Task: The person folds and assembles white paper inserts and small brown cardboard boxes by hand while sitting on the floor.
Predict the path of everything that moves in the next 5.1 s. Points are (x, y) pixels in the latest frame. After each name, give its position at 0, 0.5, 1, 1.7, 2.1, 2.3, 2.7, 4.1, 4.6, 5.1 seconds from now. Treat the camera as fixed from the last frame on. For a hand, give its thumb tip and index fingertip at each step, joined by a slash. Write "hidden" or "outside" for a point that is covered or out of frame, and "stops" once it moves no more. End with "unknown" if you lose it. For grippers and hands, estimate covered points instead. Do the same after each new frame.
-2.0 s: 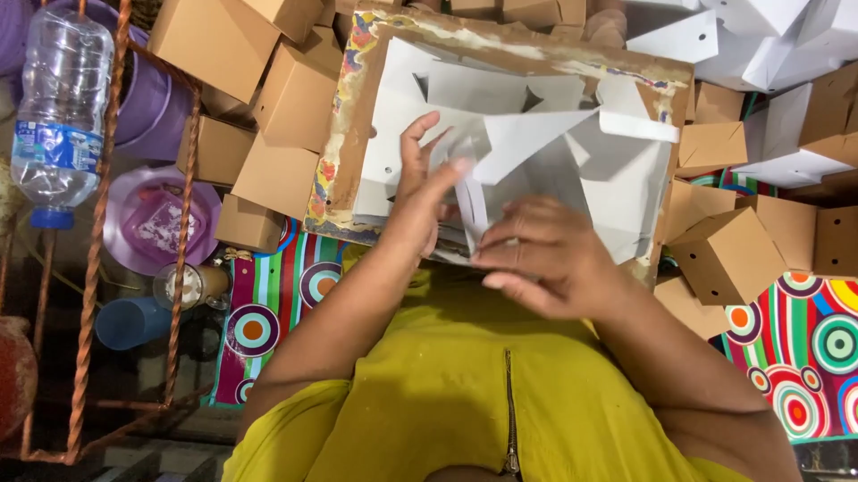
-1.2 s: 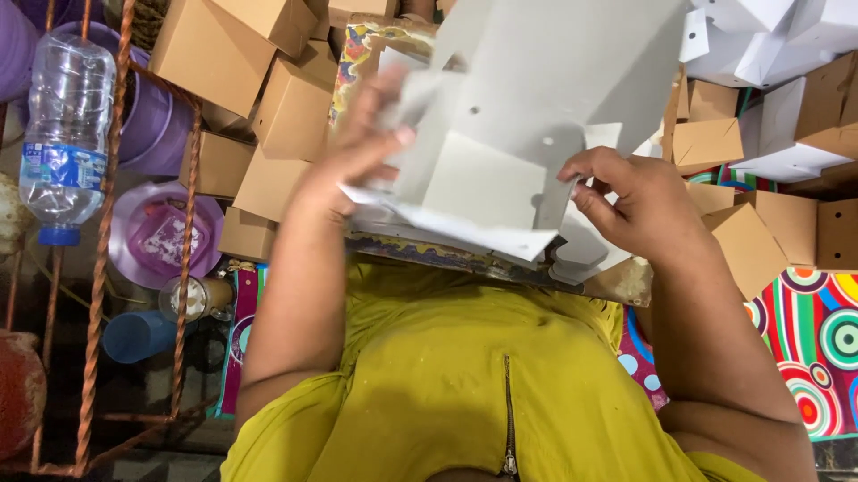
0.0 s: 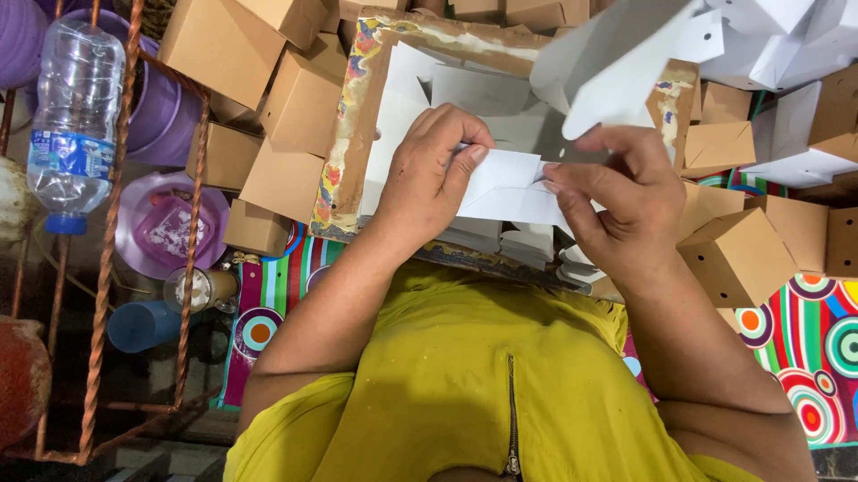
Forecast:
white die-cut paper box: (550, 141) (553, 153) (545, 161) (536, 167) (549, 163) (531, 163) (463, 98) stops
white die-cut paper box: hidden hidden hidden hidden hidden hidden hidden outside (595, 121) (578, 160)
left hand: (479, 137)/(489, 145) (491, 157)/(471, 160) (460, 121)/(445, 130) (382, 184)/(393, 174) (374, 191)/(383, 215) (393, 210)/(392, 210) (392, 225)/(373, 210) (412, 200)/(410, 177) (567, 194)/(538, 56) (502, 190)/(511, 94)
right hand: (561, 167)/(552, 167) (619, 142)/(620, 148) (594, 180)/(590, 186) (563, 261)/(566, 248) (598, 200)/(587, 189) (534, 225)/(527, 193) (727, 73)/(728, 58) (751, 12)/outside (661, 152)/(628, 22) (626, 186)/(612, 81)

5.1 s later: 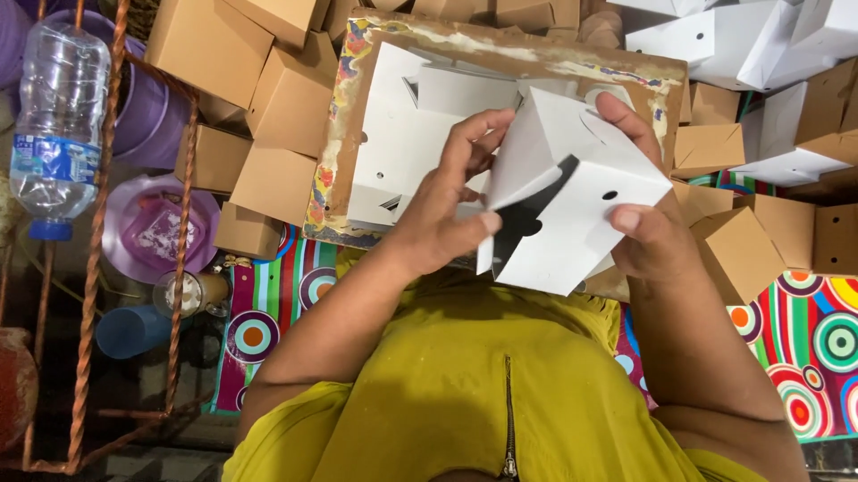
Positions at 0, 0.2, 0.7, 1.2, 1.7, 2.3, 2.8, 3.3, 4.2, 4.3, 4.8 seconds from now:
white die-cut paper box: (570, 187) (562, 183) (550, 212) (539, 233) (558, 235) (510, 173) (568, 209) (529, 217) (588, 172) (579, 190) (568, 122)
left hand: (492, 220)/(501, 120) (504, 240)/(514, 105) (487, 270)/(528, 152) (486, 272)/(517, 197) (500, 273)/(525, 197) (388, 161)/(398, 101) (467, 187)/(475, 130) (480, 161)/(485, 78) (504, 188)/(508, 59) (503, 186)/(511, 71) (482, 134)/(431, 34)
right hand: (619, 216)/(604, 105) (561, 246)/(606, 115) (574, 285)/(588, 163) (564, 292)/(577, 213) (632, 256)/(612, 202) (666, 151)/(712, 90) (670, 146)/(691, 118) (573, 194)/(616, 108) (706, 144)/(698, 77) (686, 169)/(711, 76) (802, 210)/(766, 151)

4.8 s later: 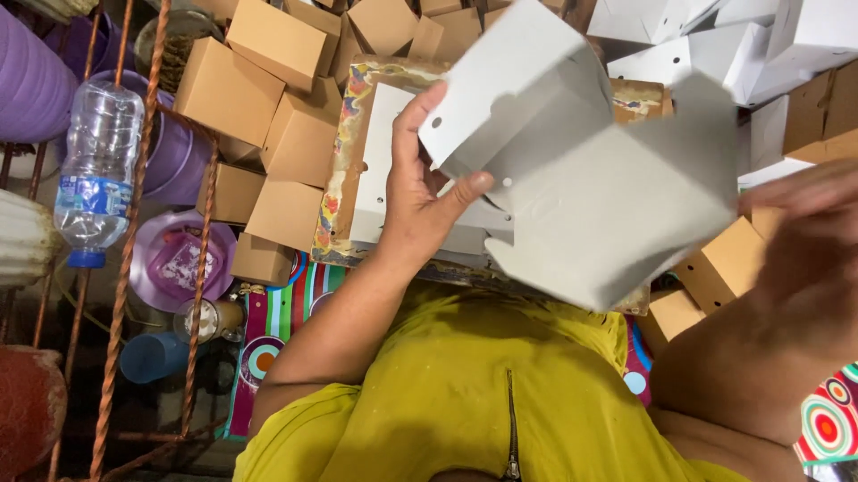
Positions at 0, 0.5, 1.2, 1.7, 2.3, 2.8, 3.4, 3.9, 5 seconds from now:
white die-cut paper box: (563, 161) (571, 200) (558, 189) (559, 223) (559, 221) (565, 229) (578, 227) (579, 222) (570, 190)
left hand: (485, 175)/(436, 90) (542, 250)/(518, 163) (494, 174)/(469, 109) (537, 236)/(514, 147) (525, 221)/(518, 146) (519, 231)/(531, 147) (518, 221)/(546, 143) (506, 196)/(552, 151) (538, 223)/(540, 151)
right hand: (790, 232)/(752, 178) (530, 253)/(549, 253) (575, 275)/(549, 239) (514, 247)/(550, 244) (519, 233)/(521, 237) (517, 238)/(519, 228) (537, 217)/(535, 230) (533, 217)/(538, 228) (586, 181)/(606, 189)

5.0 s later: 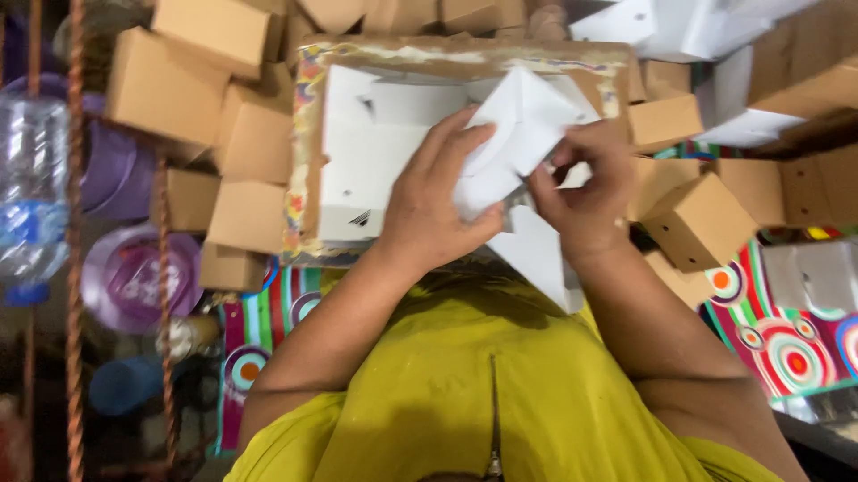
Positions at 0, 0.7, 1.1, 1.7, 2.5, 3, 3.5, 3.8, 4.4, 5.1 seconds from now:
white die-cut paper box: (523, 167) (496, 185) (470, 223) (507, 224) (458, 223) (459, 206) (479, 183) (509, 102) (433, 171) (432, 185)
left hand: (494, 204)/(487, 129) (420, 132)/(401, 127) (350, 207)/(352, 168) (343, 210)/(421, 200) (389, 156)/(402, 123) (379, 134)/(397, 114) (384, 131)/(350, 95) (461, 230)/(483, 202) (434, 196)/(437, 189) (485, 194)/(478, 195)
right hand: (539, 155)/(559, 162) (577, 180)/(565, 165) (572, 179)/(566, 136) (637, 131)/(627, 167) (526, 148)/(528, 87) (539, 176)/(553, 79) (550, 138)/(591, 52) (554, 130)/(643, 29) (474, 189)/(514, 103) (495, 177)/(534, 150)

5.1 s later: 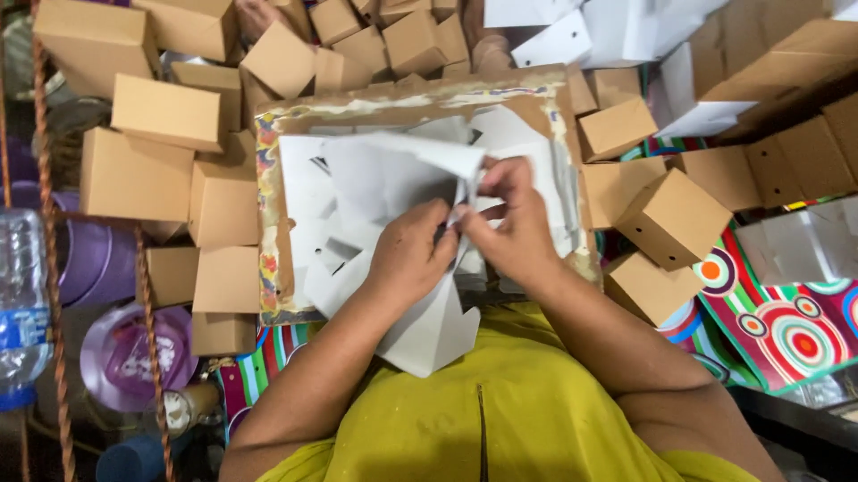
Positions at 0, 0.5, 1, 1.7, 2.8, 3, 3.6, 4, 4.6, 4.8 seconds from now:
white die-cut paper box: (402, 228) (394, 232) (375, 230) (360, 221) (421, 214) (420, 220) (419, 230) (409, 231) (409, 204) (409, 204)
left hand: (454, 228)/(448, 229) (414, 199)/(419, 211) (424, 190)/(422, 193) (350, 182)/(361, 177) (395, 238)/(371, 199) (401, 253)/(371, 204) (405, 262)/(363, 197) (396, 254)/(358, 199) (375, 246)/(345, 195) (373, 241)/(343, 190)
right hand: (460, 211)/(491, 182) (495, 186)/(493, 211) (424, 241)/(462, 229) (480, 254)/(472, 210) (518, 207)/(541, 197) (549, 192)/(568, 184) (542, 198)/(560, 179) (463, 236)/(456, 185) (502, 153)/(506, 123) (543, 49)/(559, 18)

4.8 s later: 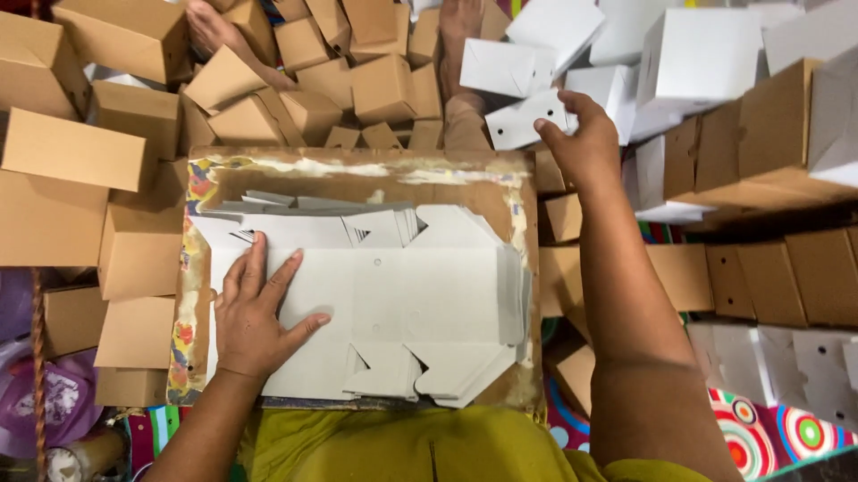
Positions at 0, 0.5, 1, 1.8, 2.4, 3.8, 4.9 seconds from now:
white folded paper box: (507, 67) (500, 56) (526, 261) (551, 309) (455, 389) (386, 399) (369, 384)
left hand: (327, 315)/(298, 255) (336, 322)/(309, 261) (370, 328)/(355, 288) (333, 346)/(277, 278) (372, 404)/(358, 296) (422, 432)/(398, 385) (397, 395)/(403, 362)
right hand: (540, 124)/(561, 94) (512, 98)/(535, 35) (567, 329)/(626, 249) (572, 362)/(624, 308) (491, 379)/(536, 434) (468, 391)/(458, 347) (462, 389)/(412, 292)

